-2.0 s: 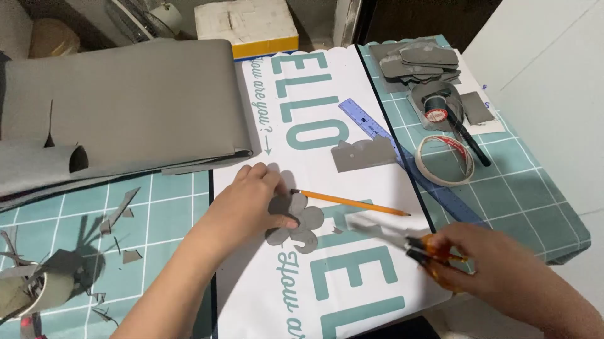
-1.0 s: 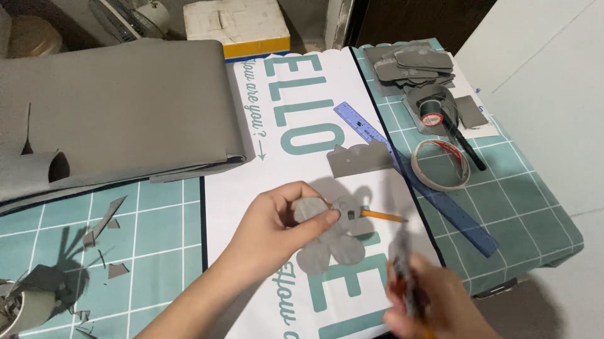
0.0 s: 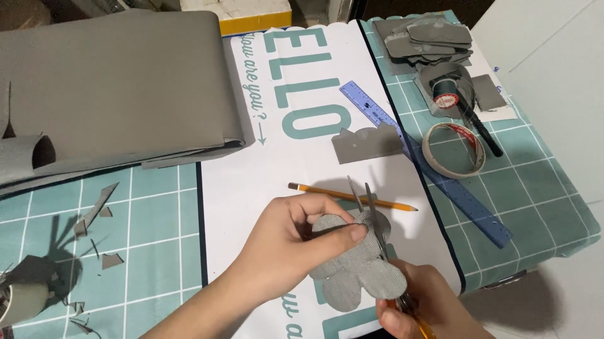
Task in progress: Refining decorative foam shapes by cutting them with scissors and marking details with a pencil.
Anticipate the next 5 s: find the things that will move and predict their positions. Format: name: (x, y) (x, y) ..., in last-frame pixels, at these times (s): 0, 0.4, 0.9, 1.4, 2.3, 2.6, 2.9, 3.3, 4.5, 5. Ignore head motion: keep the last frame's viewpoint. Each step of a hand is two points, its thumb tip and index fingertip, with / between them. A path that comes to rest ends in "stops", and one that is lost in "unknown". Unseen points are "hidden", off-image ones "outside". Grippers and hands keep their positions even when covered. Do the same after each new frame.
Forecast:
orange-handled scissors: (385, 259) (385, 253) (379, 245) (382, 252) (386, 268) (390, 272) (392, 274) (393, 275) (383, 255) (384, 259)
gray foam flower: (355, 260) (360, 261) (358, 261) (356, 266) (335, 252) (331, 243) (331, 239) (324, 217) (327, 189) (328, 192)
left hand: (364, 232)/(357, 236) (364, 233)/(356, 240) (363, 232)/(358, 237) (363, 235)/(359, 240) (356, 233)/(354, 231) (353, 231)/(354, 229) (351, 230)/(354, 223) (345, 219)/(328, 204) (346, 211)/(346, 198) (343, 211)/(337, 204)
right hand: (375, 300)/(379, 305) (388, 296)/(380, 287) (400, 277)/(376, 288) (390, 305)/(378, 308) (389, 300)/(392, 312) (396, 306)/(395, 312) (395, 305)/(396, 313) (395, 303)/(388, 313) (376, 293)/(377, 293) (390, 291)/(383, 308)

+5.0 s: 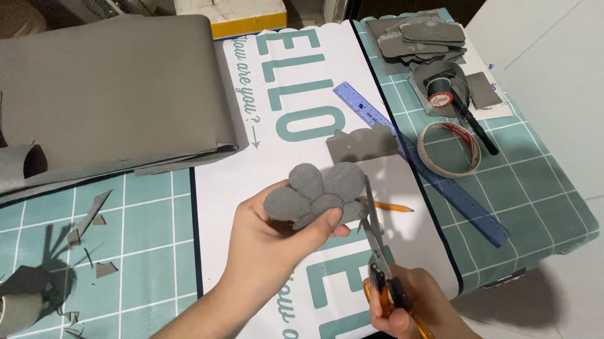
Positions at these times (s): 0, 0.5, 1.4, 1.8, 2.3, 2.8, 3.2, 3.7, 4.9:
orange-handled scissors: (381, 262) (386, 263) (385, 270) (384, 274) (382, 280) (380, 297) (373, 303) (370, 305) (368, 259)
gray foam flower: (321, 198) (323, 206) (328, 195) (340, 190) (343, 195) (343, 213) (342, 225) (342, 231) (368, 200)
left hand: (336, 217)/(331, 209) (342, 225)/(342, 207) (334, 217)/(334, 196) (324, 207)/(314, 185) (320, 203)/(317, 186) (327, 205)/(327, 193) (331, 211)/(331, 197) (327, 204)/(328, 187) (340, 218)/(339, 222)
right hand: (388, 295)/(382, 312) (401, 298)/(383, 305) (375, 300)/(386, 314) (381, 307)/(389, 315) (380, 311)/(393, 324) (378, 332)/(378, 336) outside (366, 337)/outside (359, 296)/(372, 295)

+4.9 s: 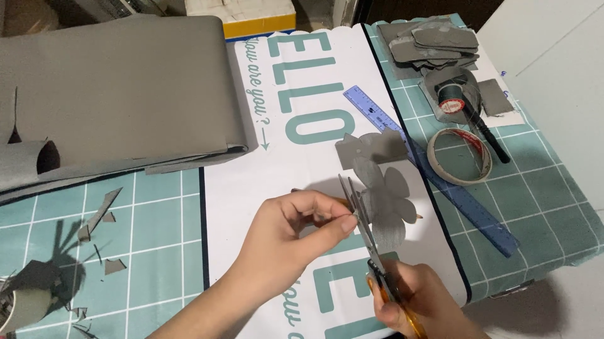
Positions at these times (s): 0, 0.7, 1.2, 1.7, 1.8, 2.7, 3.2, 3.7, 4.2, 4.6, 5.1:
gray foam flower: (381, 204) (382, 208) (382, 200) (378, 213) (378, 213) (376, 208) (357, 194) stops
left hand: (352, 222)/(351, 226) (353, 223)/(353, 223) (351, 217)/(350, 213) (353, 230)/(354, 232) (353, 231)/(353, 232) (349, 225)/(349, 228) (352, 223)/(352, 227) (351, 225)/(351, 230) (349, 222)/(349, 226) (350, 223)/(350, 226) (350, 219)/(349, 220)
right hand: (366, 300)/(379, 300) (380, 300)/(384, 301) (359, 290)/(368, 291) (386, 299)/(388, 309) (390, 303)/(390, 308) (390, 298)/(392, 307) (375, 299)/(377, 305) (381, 296)/(379, 307) (382, 300)/(389, 306) (372, 283)/(402, 275) (352, 295)/(366, 294)

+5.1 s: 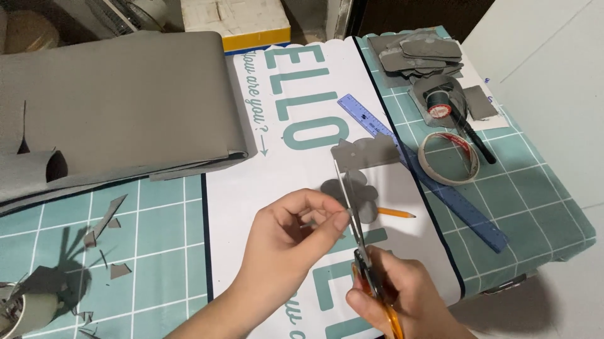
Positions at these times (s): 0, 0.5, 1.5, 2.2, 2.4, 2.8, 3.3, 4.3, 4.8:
orange-handled scissors: (362, 256) (365, 254) (371, 256) (336, 250) stops
tiny gray foam disc: (349, 213) (348, 213) (347, 216) (376, 254) (377, 254) (381, 201) (375, 148) (383, 135) (379, 144)
left hand: (345, 217)/(344, 218) (345, 217)/(344, 221) (344, 220)/(341, 226) (350, 252)/(371, 260) (353, 248)/(372, 253) (349, 223)/(360, 223) (357, 229)/(348, 227) (334, 166)/(336, 160) (355, 162)/(350, 151)
right hand: (350, 293)/(364, 291) (350, 290)/(361, 289) (359, 290)/(391, 292) (371, 261)/(360, 248) (389, 257)/(375, 247) (385, 199)/(384, 203) (379, 149)/(378, 155) (384, 143)/(381, 139) (383, 150)/(380, 144)

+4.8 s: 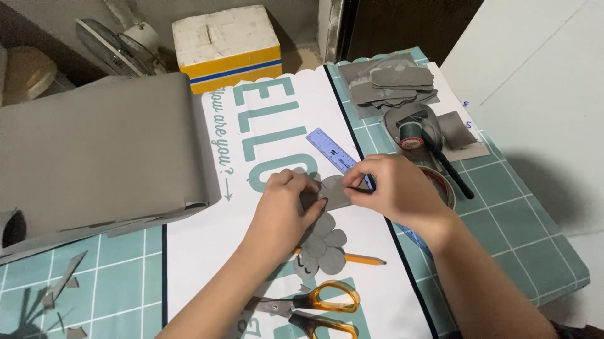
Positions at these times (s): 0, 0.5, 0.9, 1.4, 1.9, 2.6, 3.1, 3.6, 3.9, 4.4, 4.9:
orange-handled scissors: (294, 309) (294, 309) (294, 309) (294, 309) (294, 309) (294, 309) (294, 309) (294, 309) (294, 309) (293, 307) (311, 313)
gray foam flower: (321, 245) (321, 245) (321, 245) (321, 245) (321, 245) (321, 245) (322, 245) (289, 246) (184, 292) (173, 305) (170, 310)
orange pencil: (345, 257) (345, 257) (345, 257) (345, 257) (345, 257) (345, 257) (345, 257) (331, 252) (308, 254) stops
left hand: (322, 204)/(316, 192) (323, 198)/(326, 192) (326, 197)/(328, 191) (326, 196)/(327, 188) (328, 200)/(328, 190) (321, 190)/(323, 183) (332, 247)/(315, 216) (296, 245)/(288, 231) (177, 285)/(160, 276) (158, 314)/(135, 314) (157, 320)/(133, 316)
right hand: (347, 193)/(345, 185) (347, 191)/(346, 189) (344, 194)/(341, 193) (347, 187)/(343, 186) (344, 194)/(342, 191) (350, 184)/(347, 184) (364, 199)/(363, 195) (368, 266)/(367, 251) (360, 261)/(361, 249) (332, 331)/(337, 302) outside/(355, 309)

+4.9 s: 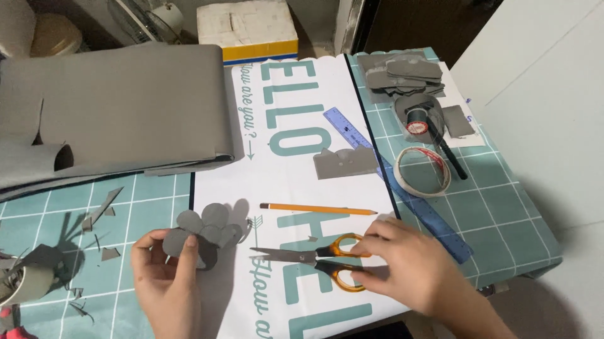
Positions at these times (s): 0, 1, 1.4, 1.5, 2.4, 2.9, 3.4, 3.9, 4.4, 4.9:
orange-handled scissors: (317, 257) (316, 258) (316, 258) (316, 258) (316, 258) (316, 258) (344, 230) (354, 213) stops
gray foam flower: (201, 235) (202, 241) (206, 242) (206, 242) (206, 242) (208, 241) (214, 247) (292, 258) (304, 278) (307, 274)
orange pencil: (319, 209) (319, 209) (319, 209) (319, 209) (319, 207) (418, 248) (385, 267) (434, 260) (383, 271) (391, 260)
small gray foam scrap: (312, 238) (309, 241) (311, 235) (300, 245) hidden hidden hidden hidden hidden hidden
left hand: (190, 240)/(170, 235) (207, 245)/(177, 229) (260, 266)/(260, 250) (281, 269)/(280, 244) (81, 249)/(73, 268) (213, 245)/(186, 211) (222, 242)/(214, 234) (285, 253)/(283, 236) (303, 306)/(307, 282) (327, 305)/(316, 275)
right hand: (352, 282)/(355, 258) (310, 241)/(319, 243) (309, 237)/(321, 235) (306, 234)/(312, 236) (341, 213)/(338, 198) (370, 234)/(365, 234) (349, 258)/(363, 238) (407, 213)/(377, 214) (310, 240)/(322, 240) (324, 224)/(333, 231)

